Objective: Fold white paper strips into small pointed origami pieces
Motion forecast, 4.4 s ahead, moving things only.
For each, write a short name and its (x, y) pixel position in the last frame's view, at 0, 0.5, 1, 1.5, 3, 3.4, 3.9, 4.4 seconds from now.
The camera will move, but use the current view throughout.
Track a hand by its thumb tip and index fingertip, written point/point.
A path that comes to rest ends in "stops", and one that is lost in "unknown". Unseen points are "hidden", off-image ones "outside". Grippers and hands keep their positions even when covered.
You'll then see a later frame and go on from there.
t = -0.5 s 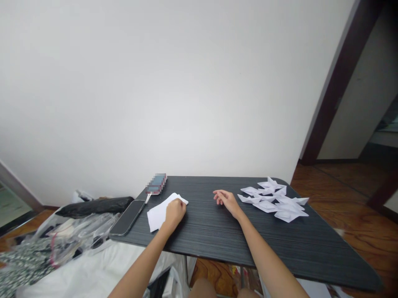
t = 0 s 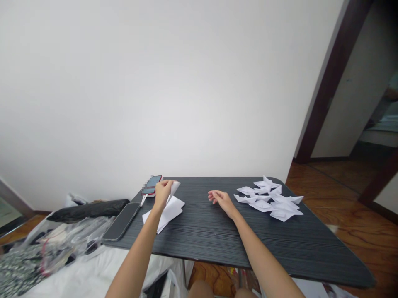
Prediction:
white paper sheet: (171, 190) (212, 188) (209, 191) (205, 197) (210, 199) (210, 200) (209, 198) (205, 195)
left hand: (173, 182)/(177, 186) (203, 180)/(206, 184) (200, 189)/(203, 189) (200, 190)/(202, 191) (207, 189)/(209, 190) (207, 189)/(209, 191) (204, 187)/(206, 189) (199, 185)/(201, 186)

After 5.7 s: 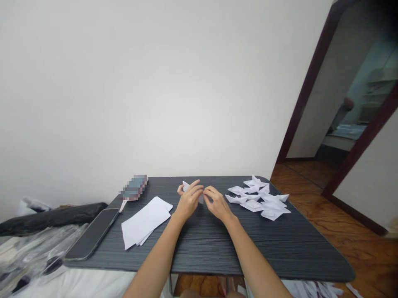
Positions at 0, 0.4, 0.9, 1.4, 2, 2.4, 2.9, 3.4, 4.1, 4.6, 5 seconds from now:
white paper sheet: (200, 197) (194, 198) (200, 201) (203, 192) (205, 194) (205, 195) (205, 195) (211, 209) (203, 203) (205, 196) (207, 200)
left hand: (198, 193)/(204, 193) (184, 186)/(184, 188) (195, 191)/(198, 193) (194, 189)/(194, 188) (198, 190)/(202, 196) (198, 191)/(201, 199) (199, 191)/(200, 200) (208, 203)/(206, 211) (198, 192)/(199, 202) (198, 192)/(202, 189) (203, 204)/(206, 198)
right hand: (206, 195)/(201, 197) (209, 193)/(207, 197) (210, 190)/(208, 191) (208, 192)/(204, 189) (212, 191)/(209, 190) (212, 191)/(208, 191) (216, 190)/(210, 189) (206, 197)/(205, 201) (207, 194)/(207, 200) (208, 192)/(206, 190) (210, 191)/(207, 193)

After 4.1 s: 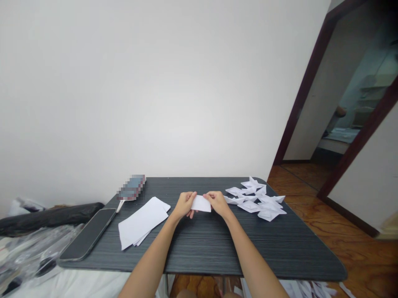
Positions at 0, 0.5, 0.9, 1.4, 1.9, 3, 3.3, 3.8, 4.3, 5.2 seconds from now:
white paper sheet: (201, 204) (203, 196) (205, 200) (203, 197) (206, 196) (204, 198) (203, 199) (203, 196) (203, 199) (203, 206)
left hand: (197, 192)/(197, 203) (196, 192)/(200, 189) (201, 204)/(204, 198) (198, 196)/(201, 197) (200, 197)/(203, 193) (198, 198)/(198, 188) (199, 198)/(198, 188) (197, 202)/(203, 194) (195, 199)/(196, 208) (196, 198)/(198, 206)
right hand: (205, 194)/(205, 201) (206, 192)/(205, 191) (208, 192)/(206, 193) (205, 196)/(204, 196) (207, 193)/(209, 197) (204, 197)/(210, 183) (203, 198)/(209, 182) (207, 196)/(206, 194) (206, 199)/(202, 194) (204, 200)/(200, 199)

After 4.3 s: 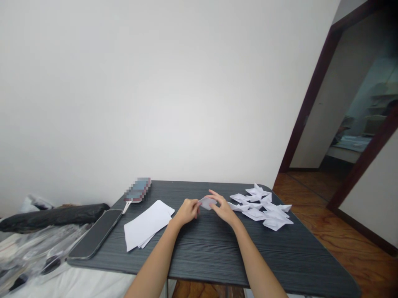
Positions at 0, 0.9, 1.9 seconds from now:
left hand: (201, 203)/(201, 212) (202, 201)/(203, 210) (200, 198)/(201, 204)

